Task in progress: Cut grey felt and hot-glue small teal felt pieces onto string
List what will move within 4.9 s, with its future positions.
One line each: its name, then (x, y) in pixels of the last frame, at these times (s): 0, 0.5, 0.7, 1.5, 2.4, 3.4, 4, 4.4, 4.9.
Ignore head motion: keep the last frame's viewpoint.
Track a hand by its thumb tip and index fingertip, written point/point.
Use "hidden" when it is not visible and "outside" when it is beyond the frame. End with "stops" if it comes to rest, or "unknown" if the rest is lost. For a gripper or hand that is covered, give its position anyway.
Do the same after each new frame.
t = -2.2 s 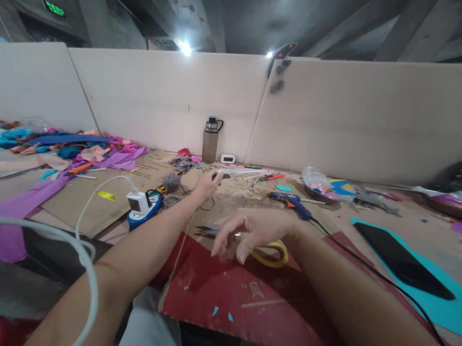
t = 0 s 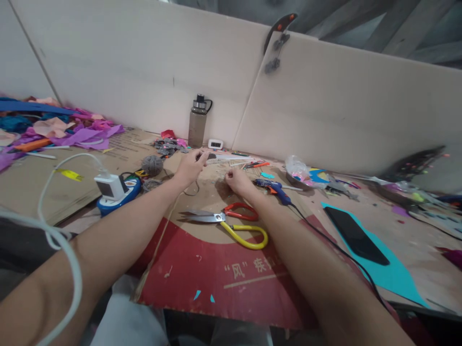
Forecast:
right hand: (226, 179)/(224, 181) (220, 182)/(218, 185) (226, 180)/(223, 182) (232, 175)/(229, 176) (231, 174)/(229, 178) (238, 189)/(237, 190) (238, 188)/(237, 191) (234, 189)/(233, 192) (244, 184)/(241, 184)

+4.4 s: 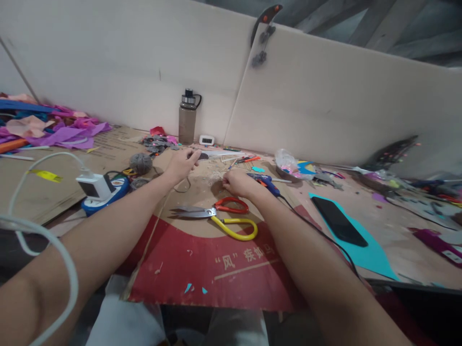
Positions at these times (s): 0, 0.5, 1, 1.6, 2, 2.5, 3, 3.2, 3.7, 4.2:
right hand: (225, 185)/(224, 188) (234, 179)/(231, 179) (199, 199)/(204, 214) (214, 181)/(212, 186) (226, 178)/(223, 178) (228, 174)/(224, 173) unknown

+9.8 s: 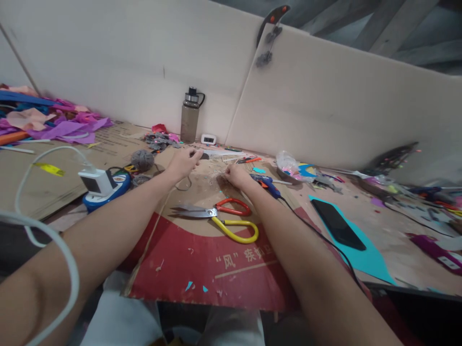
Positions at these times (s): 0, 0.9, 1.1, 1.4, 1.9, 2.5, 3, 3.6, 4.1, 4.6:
scissors with red and yellow handles: (218, 215) (218, 215) (218, 215) (218, 215) (218, 215) (218, 215) (218, 215) (218, 215) (218, 215) (212, 254)
grey felt piece with string: (203, 156) (203, 157) (203, 157) (203, 155) (202, 154) (203, 156) (203, 156) (198, 150) (194, 143) (194, 143)
left hand: (204, 151)/(201, 161) (204, 152)/(200, 162) (203, 151)/(199, 162) (203, 149)/(199, 160) (202, 149)/(199, 159) (203, 151)/(200, 161) (203, 151)/(200, 161) (197, 144)/(195, 154) (191, 139)/(189, 149) (193, 138)/(191, 149)
right hand: (228, 174)/(227, 177) (231, 171)/(229, 175) (230, 169)/(226, 171) (218, 166)/(210, 170) (217, 173)/(216, 178) (219, 173)/(217, 174) (221, 174)/(215, 171) (201, 184)/(205, 176) (209, 189)/(202, 190) (205, 258)/(193, 224)

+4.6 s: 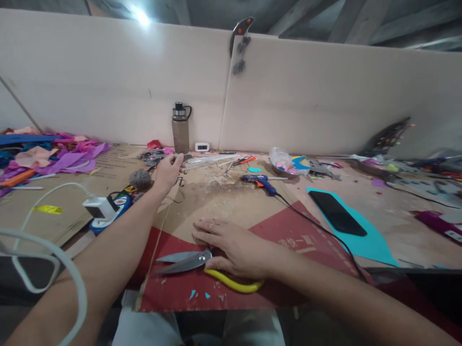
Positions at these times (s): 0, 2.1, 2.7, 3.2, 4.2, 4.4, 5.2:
scissors with red and yellow handles: (214, 261) (246, 238) stops
right hand: (205, 267)/(192, 236) (232, 162)/(227, 163) (228, 164)/(224, 164) (226, 172)/(225, 172) (231, 177)/(229, 175) (230, 178)/(229, 176) (226, 170)/(228, 169)

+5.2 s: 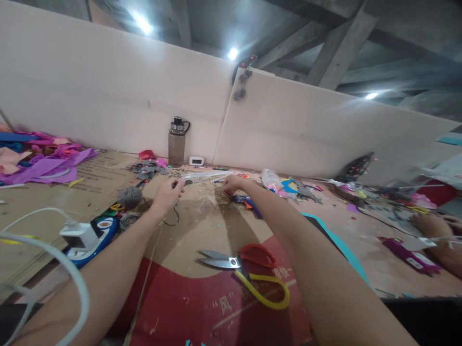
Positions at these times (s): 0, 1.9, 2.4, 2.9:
scissors with red and yellow handles: (243, 267) (243, 267) (244, 267) (256, 246)
grey felt piece with string: (186, 183) (172, 171) (175, 172) (179, 174)
left hand: (185, 178)/(184, 187) (168, 167)/(170, 177) (171, 168)/(173, 179) (174, 170)/(176, 180)
right hand: (222, 189)/(223, 188) (181, 211)/(184, 199) (231, 258)/(222, 240) (264, 258)/(251, 243)

